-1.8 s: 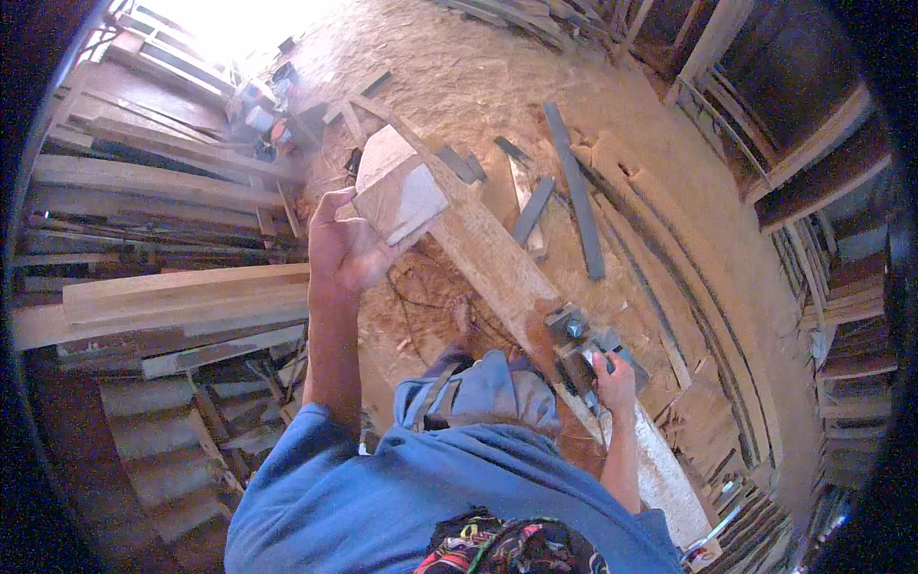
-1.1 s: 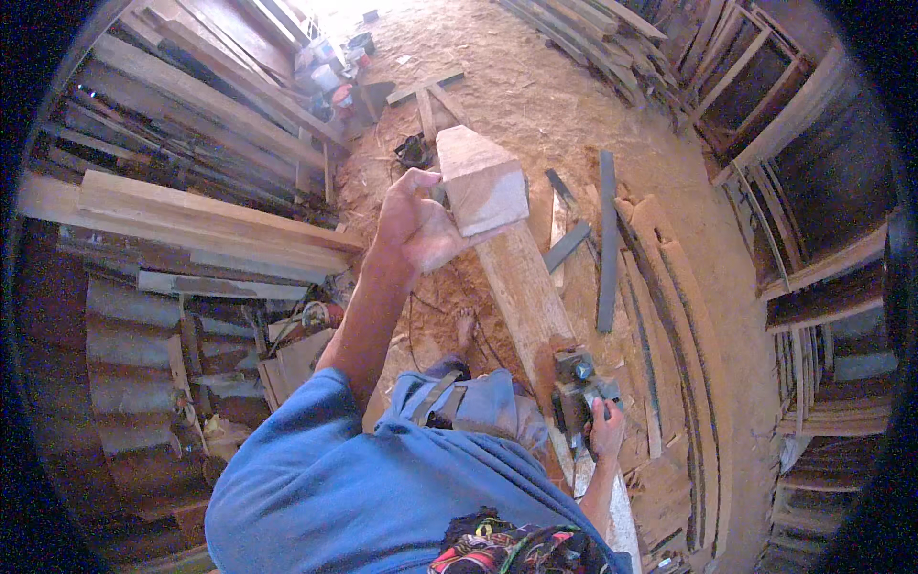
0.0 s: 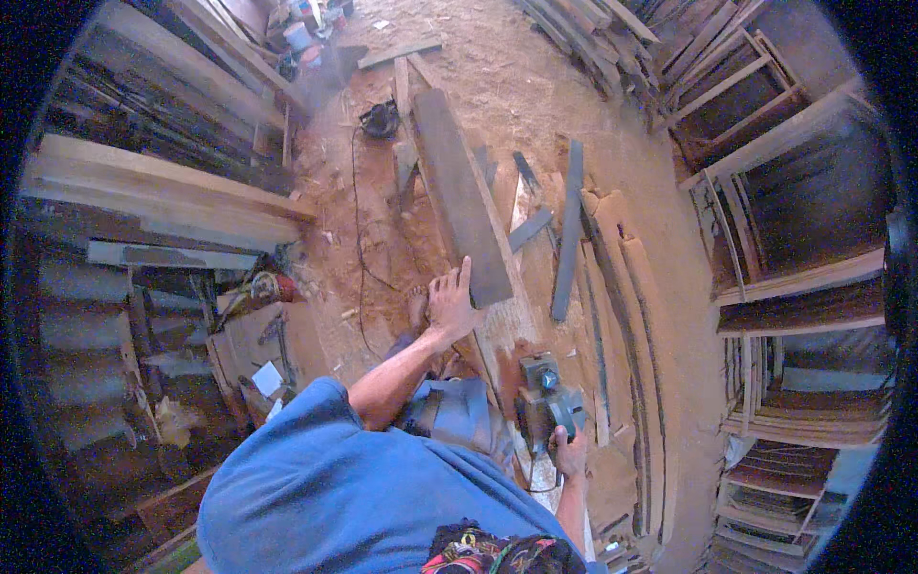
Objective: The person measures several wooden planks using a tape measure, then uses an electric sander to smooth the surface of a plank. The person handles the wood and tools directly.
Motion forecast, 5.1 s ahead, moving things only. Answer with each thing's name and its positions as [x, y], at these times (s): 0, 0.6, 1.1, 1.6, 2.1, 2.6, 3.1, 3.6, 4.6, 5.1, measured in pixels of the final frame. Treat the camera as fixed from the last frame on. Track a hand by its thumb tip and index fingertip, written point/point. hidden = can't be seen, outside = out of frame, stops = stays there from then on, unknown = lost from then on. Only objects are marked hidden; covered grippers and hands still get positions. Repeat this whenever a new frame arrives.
thick wooden beam: [458, 191] [467, 211] [466, 207] [464, 205] [466, 191] [467, 207] stops
electric hand planer: [548, 405] [520, 330] [509, 299] [459, 157] [434, 89] [519, 305] [513, 282] [488, 210] [461, 167] [525, 319]
planer's pale power cord: [522, 478] [522, 478] [522, 478] [522, 478] [522, 478] [522, 478] [522, 478] [522, 478] [456, 324] [479, 406]
left hand: [486, 309]/[465, 257] [447, 260]/[458, 259] [441, 259]/[458, 264] [439, 260]/[452, 262] [439, 262]/[462, 272] [496, 269]/[488, 249] [499, 252]/[494, 232] [459, 179]/[464, 160] [405, 342]/[403, 345] [431, 368]/[426, 365]
right hand: [555, 426]/[560, 423] [525, 354]/[542, 337] [533, 310]/[535, 299] [473, 124]/[479, 139] [442, 70]/[459, 73] [545, 333]/[547, 331] [535, 303]/[540, 299] [512, 212]/[519, 219] [489, 149]/[491, 160] [556, 347]/[556, 350]

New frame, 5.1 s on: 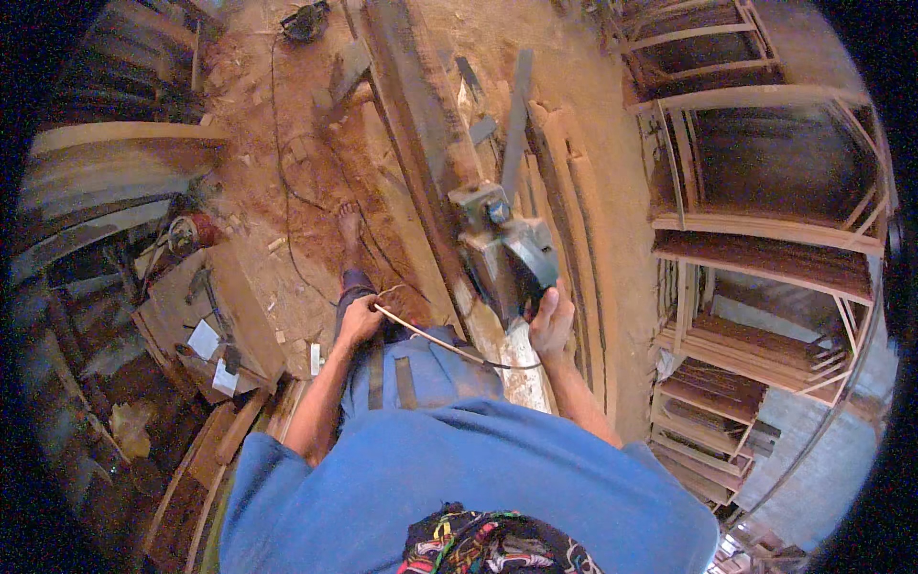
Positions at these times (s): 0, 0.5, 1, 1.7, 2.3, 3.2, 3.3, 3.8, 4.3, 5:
electric hand planer: [505, 255] [413, 14] [424, 37] [481, 198] outside [485, 270] [478, 257] [434, 113] outside [504, 269]
planer's pale power cord: [445, 344] [406, 190] [389, 205] [424, 333] [384, 156] [422, 374] [422, 369] [407, 295] [392, 157] [434, 338]
left hand: [387, 307]/[380, 302] [354, 259]/[351, 257] [340, 260]/[337, 257] [361, 305]/[360, 300] [351, 252]/[349, 247] [355, 320]/[365, 316] [351, 318]/[362, 315] [345, 302]/[356, 293] [346, 266]/[358, 251] [356, 298]/[369, 291]
right hand: [546, 291]/[537, 289] outside/[452, 2] [456, 5]/[456, 23] [525, 221]/[513, 227] outside [521, 305]/[512, 304] [522, 287]/[508, 289] [479, 109]/[473, 123] outside [533, 307]/[534, 291]

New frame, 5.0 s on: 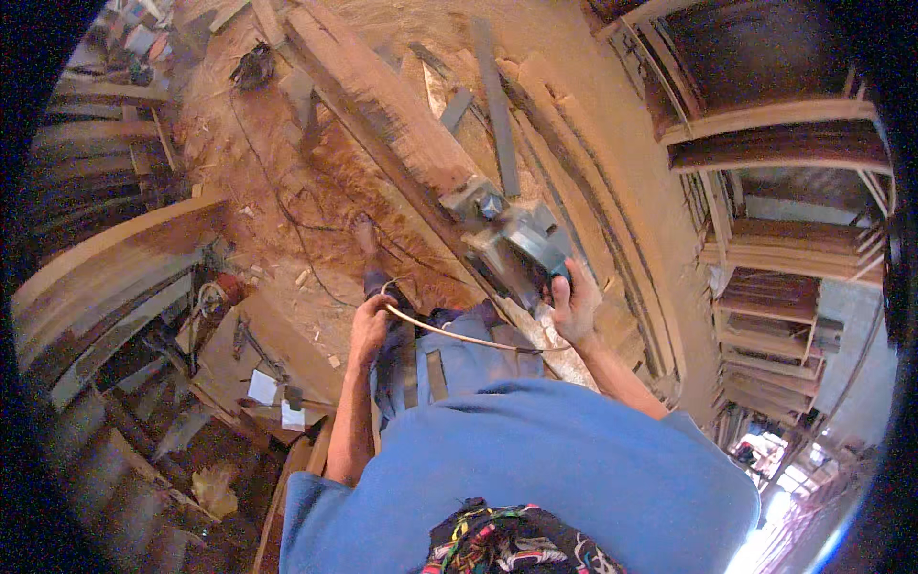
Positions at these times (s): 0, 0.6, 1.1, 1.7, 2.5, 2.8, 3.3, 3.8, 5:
electric hand planer: [512, 244] [487, 208] [462, 182] [383, 89] [303, 6] [344, 48] [519, 263] [488, 253] [295, 11]
planer's pale power cord: [459, 336] [460, 332] [462, 333] [428, 284] [377, 179] [397, 232] [476, 348] [458, 351] [381, 186]
left hand: [383, 313]/[394, 303] [378, 321]/[388, 311] [381, 338]/[391, 326] [372, 325]/[380, 309] [363, 295]/[371, 278] [353, 306]/[360, 289] [395, 328]/[405, 318] [386, 331]/[395, 320] [367, 293]/[373, 275]
right hand: [552, 274]/[550, 256] [530, 236]/[529, 223] [503, 196]/[501, 182] [417, 71]/[427, 69] outside [360, 12]/[375, 16] [563, 289]/[558, 280] [530, 277]/[527, 270] outside

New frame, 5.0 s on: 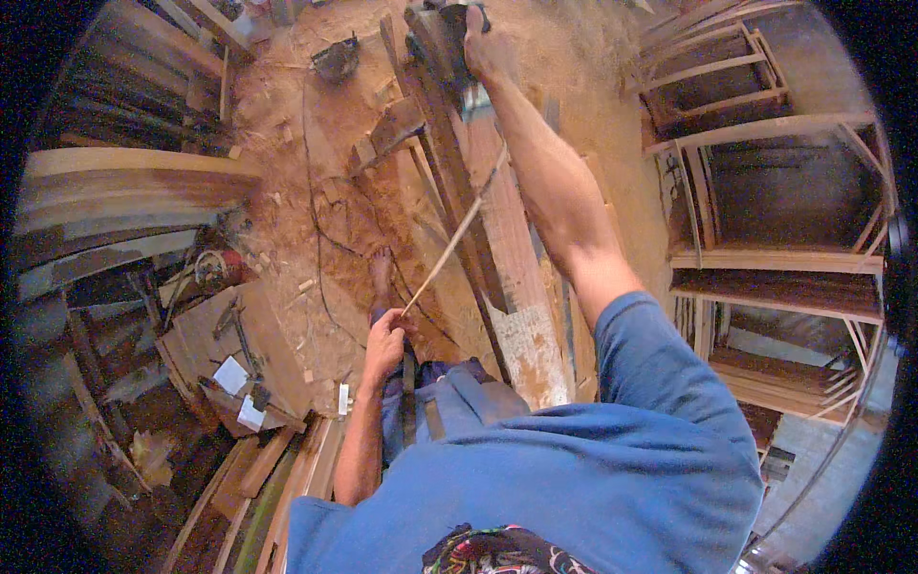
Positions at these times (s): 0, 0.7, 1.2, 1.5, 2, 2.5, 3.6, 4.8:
thick wooden beam: [480, 172] [480, 172] [480, 172] [480, 172] [480, 172] [475, 178] [569, 269] [606, 359]
electric hand planer: [448, 40] [533, 350] [481, 159] [489, 107] [566, 369] [564, 402] [557, 394] [622, 477]
planer's pale power cord: [455, 241] [465, 405] [456, 335] [463, 294] [496, 375] [496, 375] hidden hidden
left hand: [397, 331]/[407, 316] [395, 366]/[407, 359] [388, 355]/[398, 346] [389, 348]/[398, 334] [419, 278]/[411, 270] [477, 136]/[419, 124] [495, 321]/[462, 279] [524, 339]/[588, 307]
right hand: [475, 10]/[479, 28] [562, 385]/[554, 381] [515, 144]/[515, 147] [518, 76]/[520, 84] [593, 385]/[582, 391] [582, 415]/[577, 432] [575, 406]/[565, 413] [643, 459]/[672, 389]

